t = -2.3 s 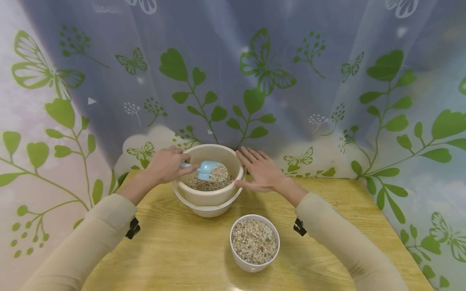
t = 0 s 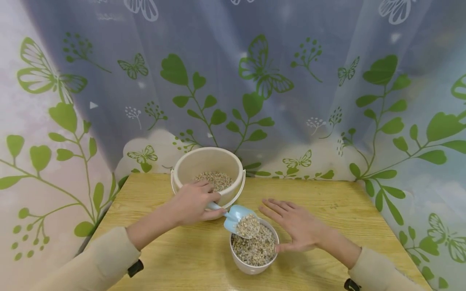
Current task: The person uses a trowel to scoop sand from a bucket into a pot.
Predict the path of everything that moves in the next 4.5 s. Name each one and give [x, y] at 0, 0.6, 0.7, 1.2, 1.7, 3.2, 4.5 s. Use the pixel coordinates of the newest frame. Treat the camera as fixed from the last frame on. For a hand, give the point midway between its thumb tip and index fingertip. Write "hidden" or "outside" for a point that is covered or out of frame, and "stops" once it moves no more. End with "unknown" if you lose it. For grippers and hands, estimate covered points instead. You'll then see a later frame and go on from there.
light blue plastic trowel: [236, 218] [240, 228] [240, 229] [242, 232] [243, 233] [243, 213] [237, 210]
left hand: [221, 205] [226, 211] [228, 211] [231, 216] [233, 217] [232, 198] [227, 194]

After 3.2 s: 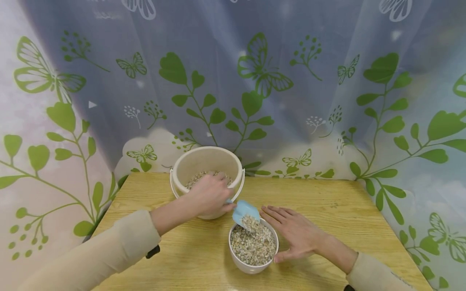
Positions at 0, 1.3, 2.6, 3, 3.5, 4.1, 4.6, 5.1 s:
light blue plastic trowel: [242, 213] [237, 210] [227, 204] [219, 194] [211, 180] [202, 175] [202, 180] [202, 181]
left hand: [232, 198] [226, 194] [214, 191] [206, 185] [197, 170] [190, 167] [193, 169] [195, 170]
right hand: [263, 229] [263, 229] [262, 226] [254, 213] [244, 192] [237, 177] unknown

